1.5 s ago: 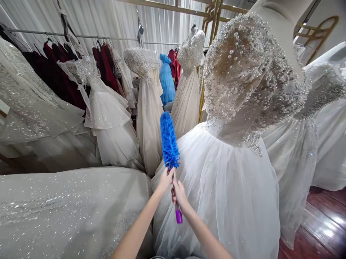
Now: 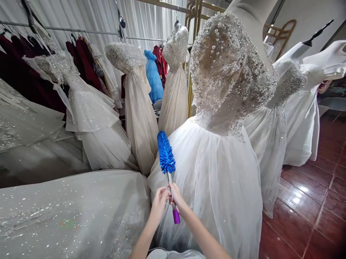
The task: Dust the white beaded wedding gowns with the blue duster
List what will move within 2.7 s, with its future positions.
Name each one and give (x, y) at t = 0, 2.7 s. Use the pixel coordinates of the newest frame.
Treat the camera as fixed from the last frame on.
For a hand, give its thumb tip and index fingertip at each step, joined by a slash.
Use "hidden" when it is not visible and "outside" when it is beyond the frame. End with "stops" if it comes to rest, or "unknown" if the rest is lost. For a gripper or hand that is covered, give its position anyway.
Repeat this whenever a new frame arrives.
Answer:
blue fluffy duster with purple handle: (168, 164) (187, 113)
left hand: (165, 184)/(165, 184) (172, 148)/(170, 155)

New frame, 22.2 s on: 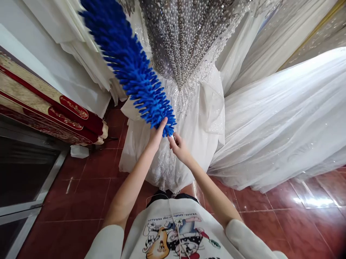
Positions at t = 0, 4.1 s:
blue fluffy duster with purple handle: (144, 90) (134, 92)
left hand: (165, 120)/(162, 116) (139, 103)/(138, 109)
right hand: (169, 140)/(168, 143) (133, 111)/(130, 116)

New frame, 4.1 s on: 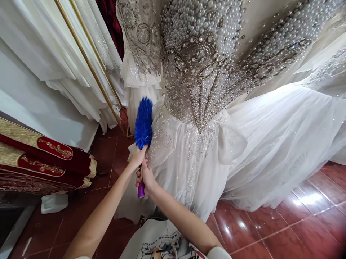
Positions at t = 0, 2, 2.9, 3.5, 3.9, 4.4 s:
blue fluffy duster with purple handle: (143, 135) (161, 137) (170, 192) (189, 192) (193, 146) (176, 172)
left hand: (148, 145)/(147, 152) (167, 151)/(167, 162) (186, 197)/(184, 199) (218, 209)/(207, 202) (218, 174)/(211, 176) (208, 192)/(202, 189)
right hand: (145, 158)/(141, 164) (168, 168)/(162, 173) (191, 209)/(192, 215) (218, 214)/(217, 219) (227, 191)/(225, 196) (215, 205)/(215, 210)

